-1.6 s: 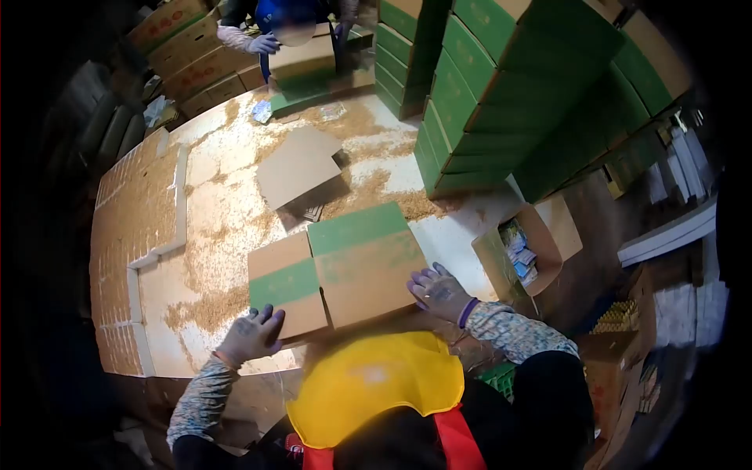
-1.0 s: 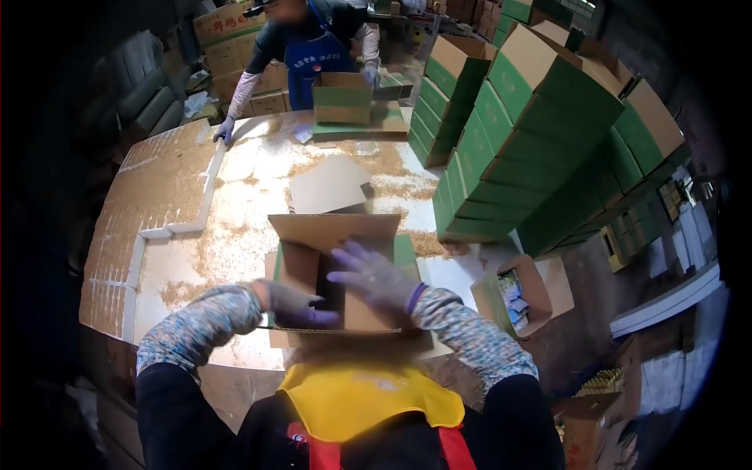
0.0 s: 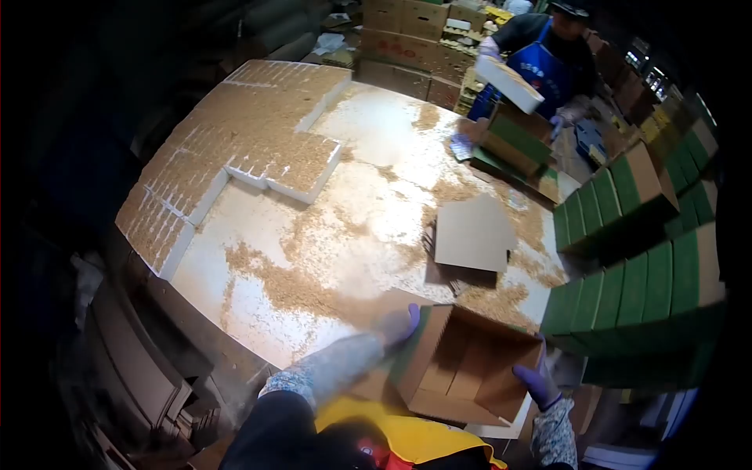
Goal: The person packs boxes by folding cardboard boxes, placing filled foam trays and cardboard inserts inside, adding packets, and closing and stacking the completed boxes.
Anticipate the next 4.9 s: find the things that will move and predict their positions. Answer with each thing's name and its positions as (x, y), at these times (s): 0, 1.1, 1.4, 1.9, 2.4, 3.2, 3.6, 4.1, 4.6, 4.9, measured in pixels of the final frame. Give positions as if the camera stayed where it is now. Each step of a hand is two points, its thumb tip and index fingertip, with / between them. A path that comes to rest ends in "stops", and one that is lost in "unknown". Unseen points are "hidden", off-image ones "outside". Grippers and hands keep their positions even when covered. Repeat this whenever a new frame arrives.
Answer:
green and brown cardboard box: (468, 364) (439, 340) (467, 344) (428, 345) (439, 349) (439, 349) (439, 349) (459, 350) hidden hidden
filled white foam tray: (155, 231) (303, 252) (445, 332) (436, 352) (438, 355) (438, 355) hidden hidden hidden hidden
cardboard insert sheet: hidden hidden hidden hidden (489, 222) (472, 251) (470, 383) (493, 368) hidden hidden
stack of green boxes: (629, 305) (629, 305) (629, 305) (629, 305) (629, 305) (629, 305) (629, 305) (629, 305) (646, 302) (658, 309)
left hand: (421, 301)/(412, 304) (268, 325)/(290, 301) (425, 380)/(419, 384) (427, 393)/(418, 381) (475, 243)/(481, 220) (458, 261)/(460, 244) (464, 404)/(478, 388) (455, 345)/(452, 337) unknown
right hand: (525, 366)/(539, 336) (531, 339)/(534, 323) (535, 331)/(532, 317) (528, 343)/(532, 329) (552, 409)/(556, 410) (512, 377)/(518, 361) (482, 390)/(490, 356) (510, 381)/(534, 357) (702, 332)/(705, 322) (702, 342)/(705, 335)

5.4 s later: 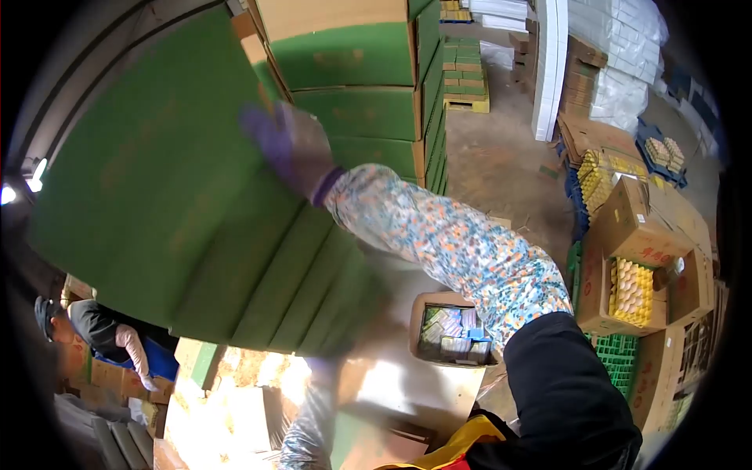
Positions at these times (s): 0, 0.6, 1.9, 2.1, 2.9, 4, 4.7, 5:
green and brown cardboard box: (141, 153) (190, 125) hidden hidden hidden hidden hidden hidden
stack of green boxes: (235, 241) (257, 209) hidden hidden (117, 399) stops
open carton of packets: (454, 331) (454, 331) (454, 331) (454, 331) (454, 331) (454, 331) (452, 392) (474, 347)
left hand: (348, 340)/(321, 317) (304, 309)/(313, 304) outside unknown
right hand: (255, 123)/(266, 116) (246, 208)/(235, 159) outside outside unknown

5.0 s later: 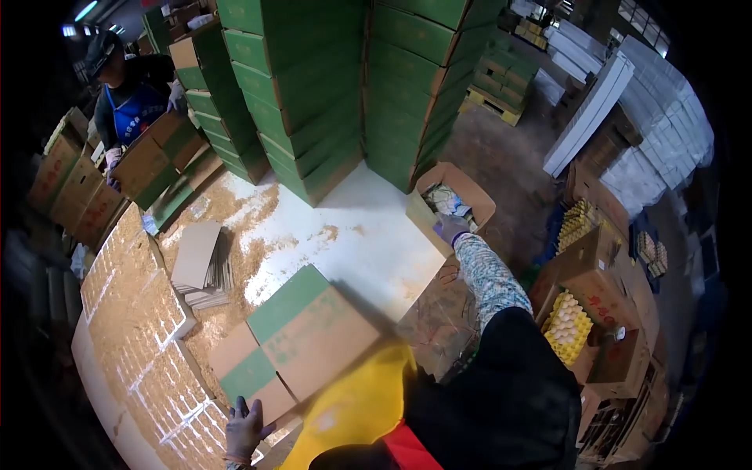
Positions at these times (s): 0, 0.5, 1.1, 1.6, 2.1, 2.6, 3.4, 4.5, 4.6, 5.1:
green and brown cardboard box: (296, 347) (280, 352) (266, 335) (292, 355) (324, 316) (340, 307) (346, 317) (340, 313) stops
filled white foam tray: (200, 441) (200, 441) (200, 441) (200, 441) (200, 441) (240, 423) (349, 299) (346, 311) stops
cardboard insert sheet: hidden hidden hidden hidden hidden hidden hidden (269, 233) (281, 247) (291, 259)
left hand: (275, 427)/(257, 404) (196, 389)/(200, 383) (282, 422)/(276, 401) (261, 378)/(251, 354) (266, 372)/(250, 366) (257, 445)/(254, 442) (323, 323)/(307, 321) (254, 257)/(248, 254) (251, 266)/(241, 253) (268, 278)/(258, 278)
right hand: (435, 224)/(436, 218) (290, 304)/(254, 287) (286, 344)/(267, 336) (346, 372)/(320, 350) (330, 275)/(319, 253) (338, 272)/(331, 255) (348, 249)/(338, 241) (444, 237)/(447, 234) (450, 234)/(452, 231) (447, 226)/(441, 225)

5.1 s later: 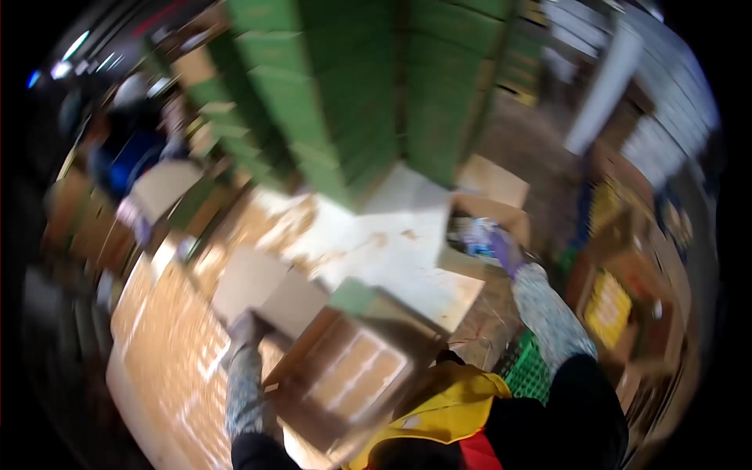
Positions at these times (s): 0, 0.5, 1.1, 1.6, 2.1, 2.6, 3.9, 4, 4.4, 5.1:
green and brown cardboard box: (347, 376) (347, 376) (340, 369) (377, 213) (398, 208) stops
green and brown cardboard box: hidden hidden hidden (339, 348) (351, 356) (347, 389) (343, 364) (352, 360) (338, 376) (366, 351)
filled white foam tray: (230, 405) (230, 405) (230, 405) (230, 405) (230, 405) (230, 405) (230, 405) (230, 405) (233, 401) (296, 399)
cardboard insert sheet: (288, 303) (311, 375) (359, 366) (385, 209) (409, 211) stops
left hand: (269, 325)/(258, 326) (292, 419)/(303, 407) (320, 392)/(325, 395) (366, 250)/(357, 246) (358, 432)/(320, 400) (280, 441)/(257, 417) (293, 393)/(296, 387) (307, 396)/(310, 397) (239, 422)/(239, 437) (267, 450)/(241, 424)
right hand: (480, 240)/(472, 239) (359, 325)/(345, 296) (376, 359)/(381, 319) (495, 274)/(495, 266) (426, 361)/(401, 326) (368, 332)/(328, 348) (347, 300)/(340, 308) (354, 316)/(343, 294) (341, 328)/(331, 306) (328, 298)/(326, 289)

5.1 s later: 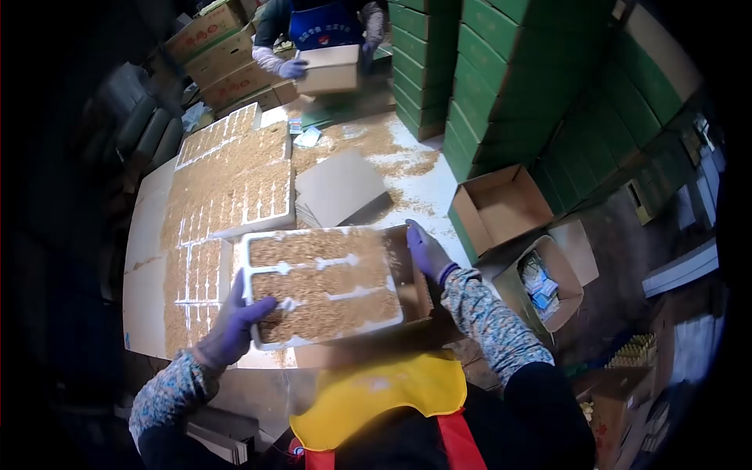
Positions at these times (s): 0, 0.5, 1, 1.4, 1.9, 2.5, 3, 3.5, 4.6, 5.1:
green and brown cardboard box: (499, 211) (499, 211) (499, 211) (499, 211) (499, 211) (499, 211) (500, 204) hidden (489, 243) (489, 243)
green and brown cardboard box: (399, 294) (368, 297) (369, 304) (369, 304) (369, 304) (368, 302) (433, 210) (494, 206) (497, 198) (497, 198)
green and brown cardboard box: hidden hidden hidden hidden hidden hidden hidden (411, 275) (347, 300) (323, 272)
filled white foam tray: (321, 286) (362, 308) (357, 313) (357, 313) (357, 313) hidden hidden hidden hidden hidden
cardboard insert sheet: (341, 188) (341, 188) (343, 180) (306, 185) (318, 236) (381, 305) (422, 223) (496, 208) (513, 198) (513, 198)
left hand: (271, 301)/(264, 269) (330, 333)/(317, 328) (332, 213)/(336, 190) (282, 214)/(284, 206) (297, 286)/(313, 264) (323, 319)/(317, 325) (410, 236)/(404, 233) (481, 210)/(460, 209) (264, 264)/(272, 256) (329, 350)/(319, 302)
right hand: (409, 230)/(409, 224) (406, 251)/(408, 244) (531, 278)/(536, 271) (533, 285)/(539, 288) (398, 302)/(394, 289) (403, 311)/(406, 285) (551, 212)/(555, 193) (537, 223)/(533, 219) (400, 270)/(380, 260) (391, 251)/(377, 230)

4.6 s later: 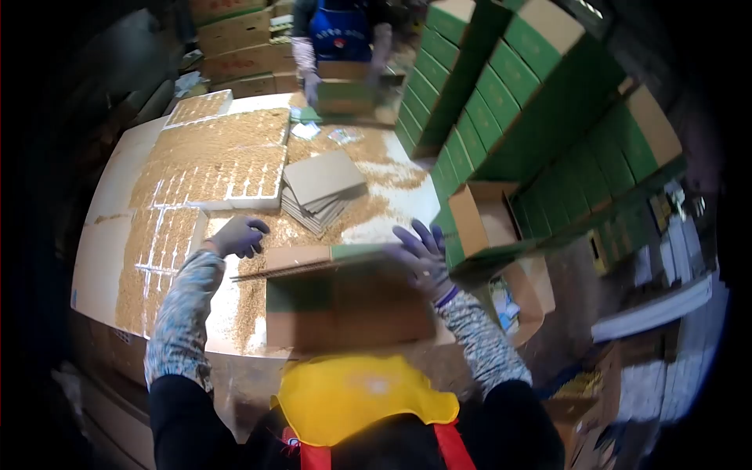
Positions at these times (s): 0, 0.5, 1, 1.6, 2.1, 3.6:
green and brown cardboard box: (341, 288) (319, 258) (348, 280) (342, 281) (336, 297) (373, 284)
filled white foam tray: (155, 300) (155, 300) (155, 300) (155, 300) (155, 300) (292, 266)
left hand: (260, 239)/(267, 233) (317, 336)/(309, 288) (283, 294)/(282, 286) (333, 330)/(323, 308) (292, 303)/(295, 287) (239, 268)/(239, 241)
right hand: (407, 263)/(391, 250) (391, 248)/(383, 226) (420, 256)/(406, 236) (370, 284)/(360, 270) (384, 343)/(379, 292) (395, 235)/(396, 227)

